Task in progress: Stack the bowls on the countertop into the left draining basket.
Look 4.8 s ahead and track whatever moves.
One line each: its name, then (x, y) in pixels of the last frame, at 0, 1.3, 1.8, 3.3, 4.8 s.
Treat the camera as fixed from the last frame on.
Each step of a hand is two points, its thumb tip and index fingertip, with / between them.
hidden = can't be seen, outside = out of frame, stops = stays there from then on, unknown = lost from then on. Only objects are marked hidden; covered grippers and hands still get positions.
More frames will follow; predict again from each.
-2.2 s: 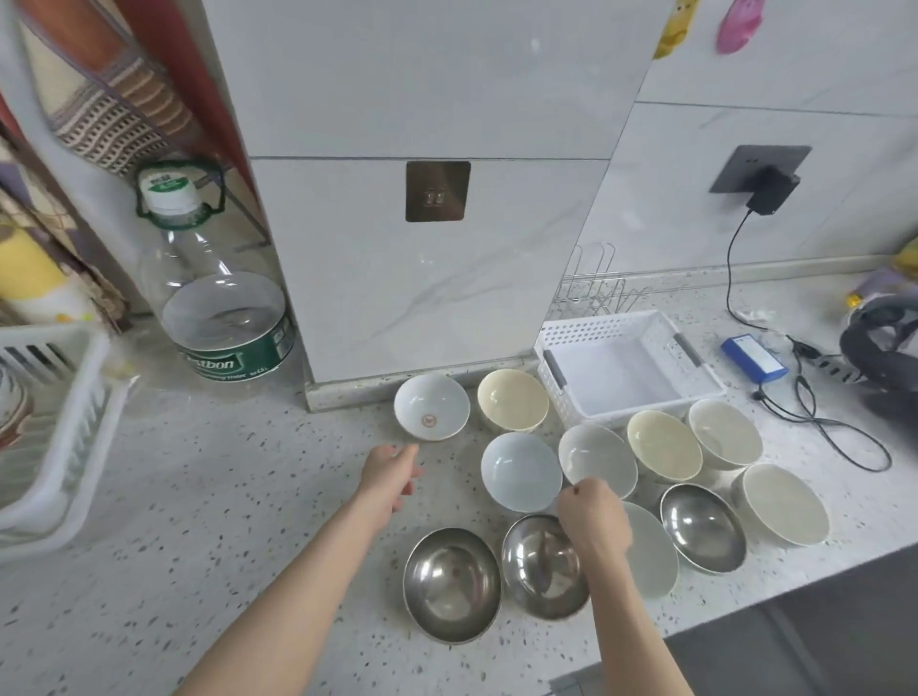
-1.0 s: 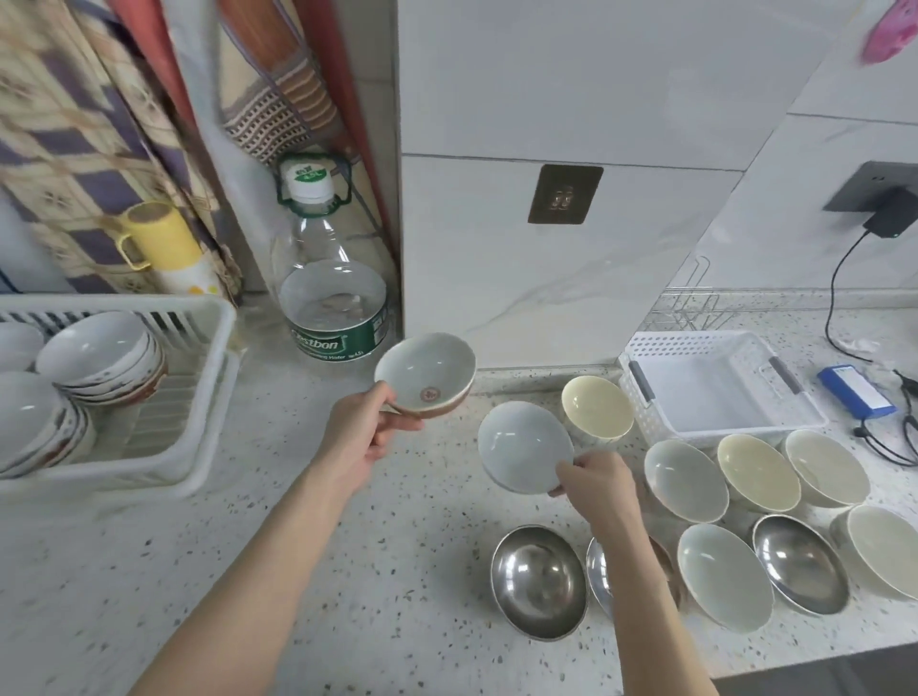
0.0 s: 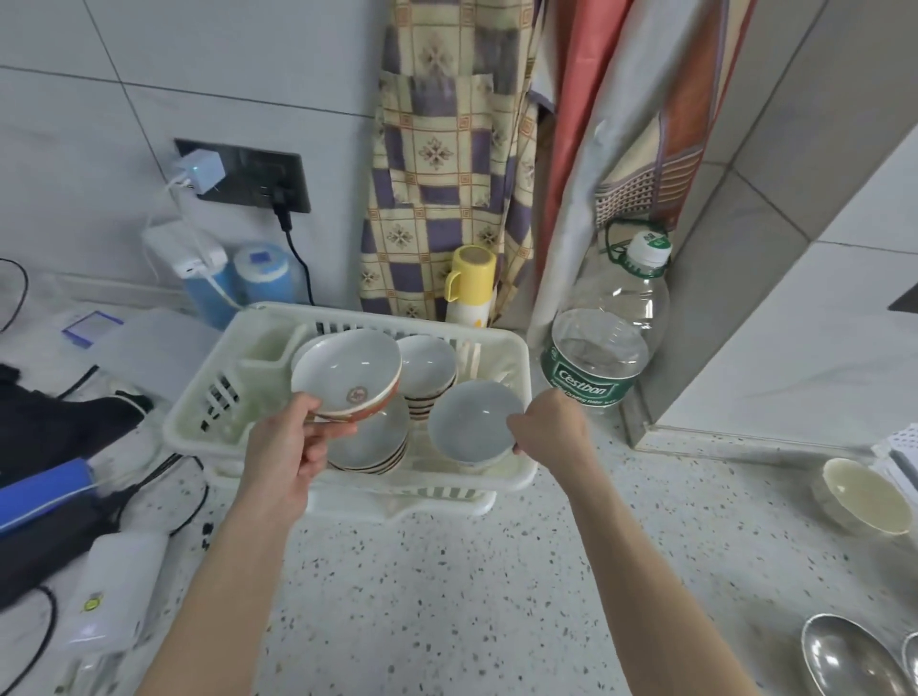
white bowl with red emblem: (346, 375) (349, 378) (362, 374) (458, 412) (452, 442)
bluish-white ceramic bowl: (476, 422) (449, 446) (449, 446) (461, 463) hidden
left hand: (320, 402)/(332, 408) (319, 402)/(330, 407) (331, 398)/(341, 405) (423, 423)/(433, 430) (443, 460)/(433, 451)
right hand: (528, 432)/(525, 441) (496, 418)/(488, 418) (481, 409)/(475, 408) (491, 396)/(479, 395) (486, 413)/(488, 407)

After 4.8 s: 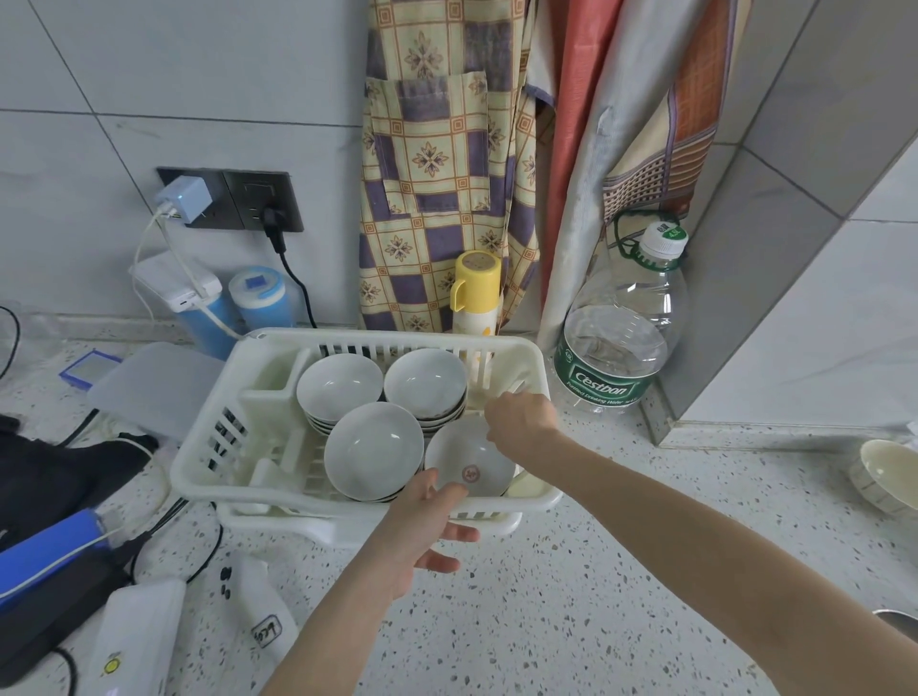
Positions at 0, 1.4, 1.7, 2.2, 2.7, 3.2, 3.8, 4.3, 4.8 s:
greyish-white ceramic bowl: hidden outside outside outside outside outside outside outside (730, 434)
greenish-white ceramic bowl: hidden hidden outside outside outside outside outside outside (806, 516)
left hand: (466, 484)/(454, 474) (494, 480)/(503, 461) (635, 504)/(643, 486) (917, 562)/outside outside outside outside outside (680, 471)/(695, 468)
right hand: (503, 424)/(504, 418) (577, 432)/(565, 409) (729, 469)/(708, 445) outside outside outside outside outside (862, 544)/(836, 530)

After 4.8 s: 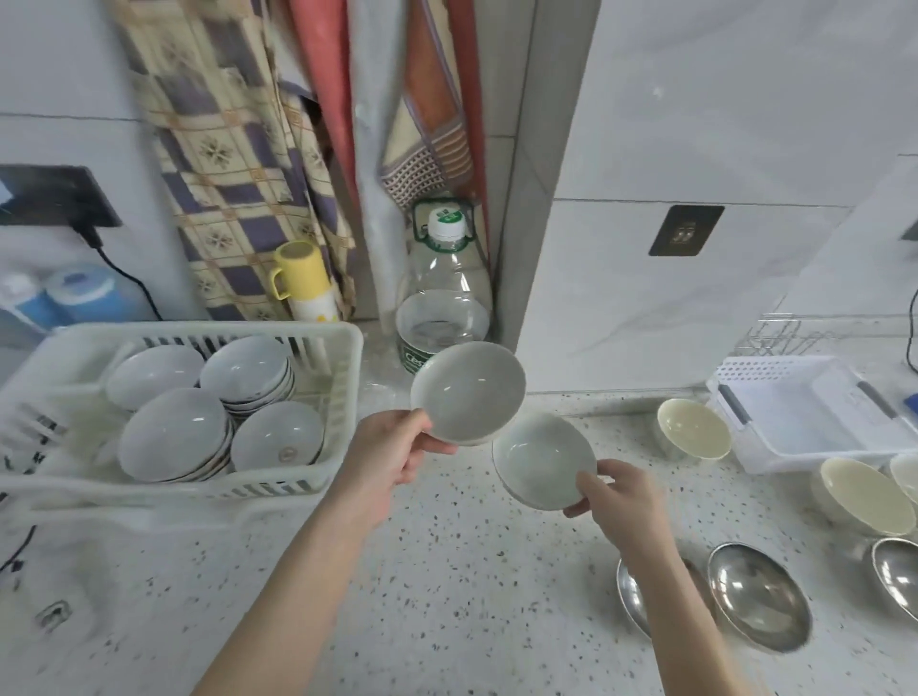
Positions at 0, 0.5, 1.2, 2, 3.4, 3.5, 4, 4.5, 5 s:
greyish-white ceramic bowl: (468, 392) (228, 364) (180, 376) (160, 379) (275, 417) (277, 417) (276, 428) stops
greenish-white ceramic bowl: (545, 461) (324, 395) (278, 425) (277, 433) (272, 460) (272, 460) hidden hidden hidden
left hand: (423, 428)/(441, 424) (192, 408)/(204, 411) (152, 412)/(154, 419) (145, 421)/(147, 423) (235, 436)/(244, 461) (241, 435)/(244, 459) (245, 441)/(250, 426) (242, 451)/(227, 461) (228, 448)/(229, 460)
right hand: (584, 480)/(568, 471) (363, 409)/(353, 397) (317, 417)/(325, 421) (328, 416)/(327, 403) (324, 416)/(318, 389) (331, 415)/(324, 388) (330, 418)/(326, 395) (327, 422)/(327, 406) (331, 426)/(325, 402)

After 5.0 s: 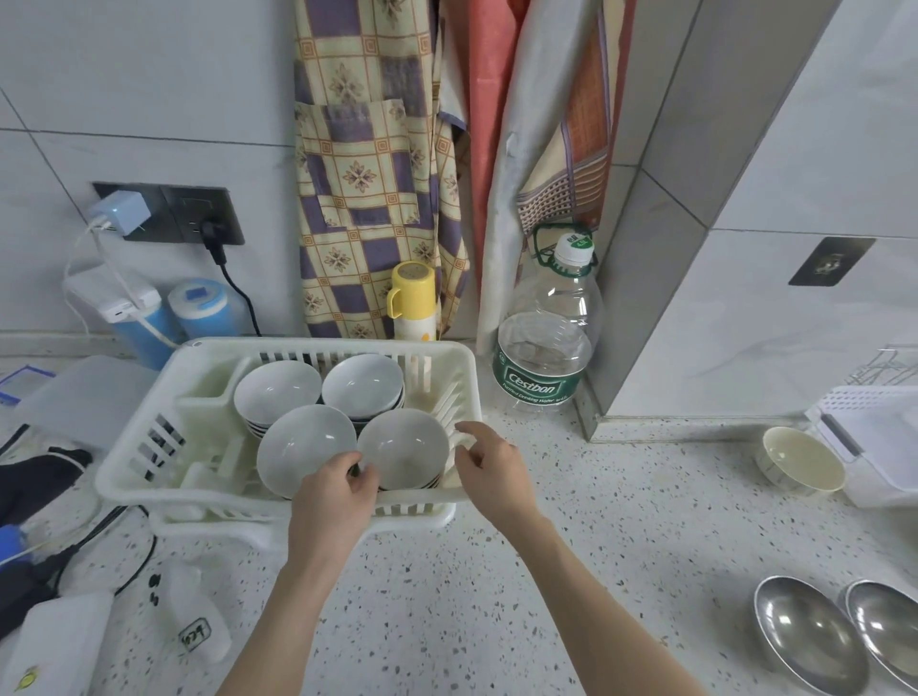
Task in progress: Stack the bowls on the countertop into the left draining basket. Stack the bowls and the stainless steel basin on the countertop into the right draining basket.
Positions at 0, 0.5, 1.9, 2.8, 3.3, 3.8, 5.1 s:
cream bowl with grid pattern: (800, 461) (800, 461) (800, 461) (809, 463) (824, 467) (851, 454) (875, 433)
left hand: (367, 466)/(369, 479) (515, 458)/(519, 465) (827, 493)/(800, 493) (811, 497)/(799, 489) (815, 499)/(809, 493) (840, 483)/(828, 476) (863, 464)/(844, 453)
right hand: (465, 447)/(454, 422) (603, 471)/(583, 452) outside outside outside outside outside

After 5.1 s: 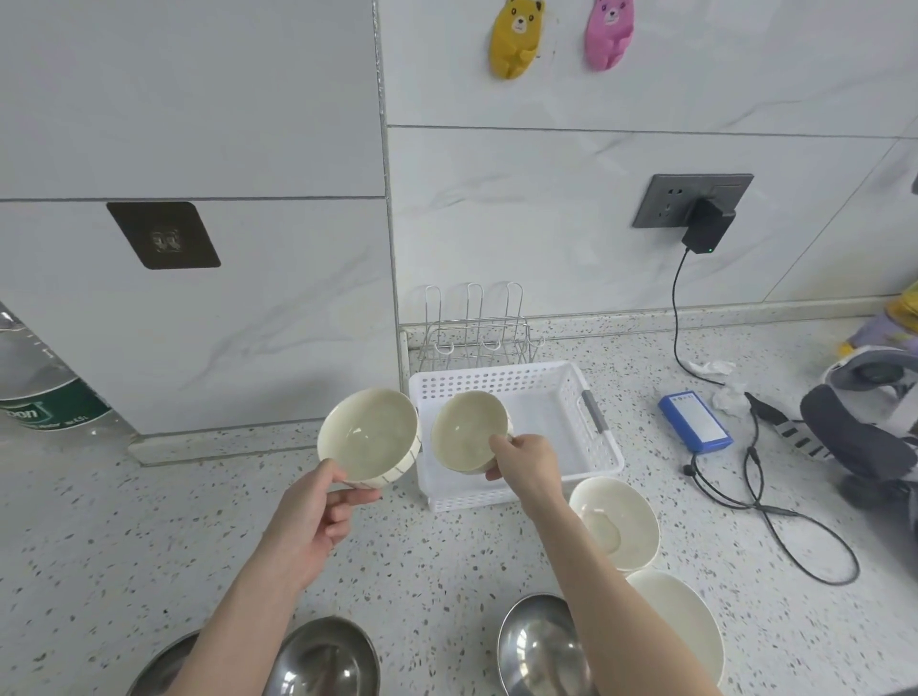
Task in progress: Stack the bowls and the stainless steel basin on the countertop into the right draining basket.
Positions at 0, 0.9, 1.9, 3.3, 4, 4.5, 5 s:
cream bowl with grid pattern: (370, 438) (373, 440) (357, 438) (443, 413) (455, 391) (453, 403) (453, 405)
cream ceramic bowl: (472, 432) (463, 450) (453, 415) (458, 435) stops
left hand: (347, 477)/(357, 461) (351, 478)/(362, 465) (339, 476)/(347, 466) (415, 438)/(422, 434) (430, 409)/(421, 386) (427, 414)/(419, 389) (319, 457)/(324, 461)
right hand: (498, 445)/(492, 463) (492, 465)/(488, 486) (482, 449)/(469, 447) (499, 414)/(493, 421) (484, 401)/(485, 392) (482, 413)/(483, 407) (470, 428)/(467, 412)

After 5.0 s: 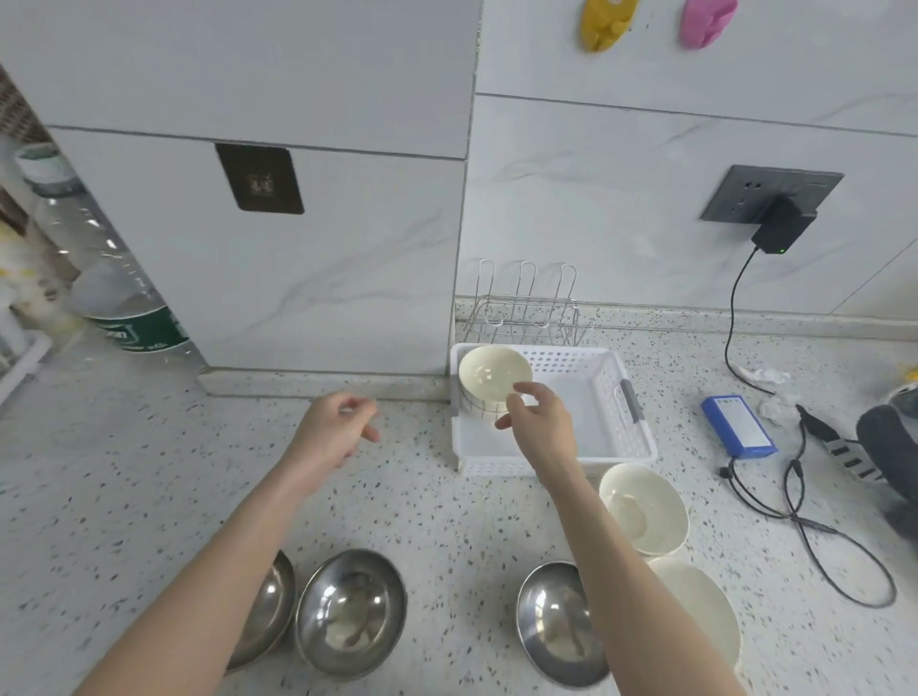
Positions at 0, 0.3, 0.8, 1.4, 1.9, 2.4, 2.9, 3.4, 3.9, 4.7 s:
stainless steel bowl: (265, 610) (265, 610) (258, 592) (290, 563) (357, 524) (388, 505) (392, 492) (434, 465) (491, 438) (510, 435)
stainless steel bowl: (351, 611) (351, 611) (382, 591) (416, 571) (476, 527) (479, 512) (484, 512) (515, 503) (599, 464) (553, 391)
left hand: (371, 404)/(375, 408) (246, 496)/(245, 504) (212, 604)/(204, 623) (233, 587)/(239, 588) (322, 555)/(323, 565) (365, 534)/(366, 546) (371, 525)/(371, 529) (403, 487)/(412, 496) (463, 431)/(466, 456) (477, 418)/(474, 440)
right hand: (514, 396)/(512, 382) (436, 510)/(436, 504) (380, 628)/(393, 610) (420, 624)/(428, 599) (496, 580)/(493, 590) (516, 543)/(517, 540) (529, 538)/(525, 541) (565, 524)/(560, 537) (654, 494)/(638, 494) (611, 399)/(611, 411)

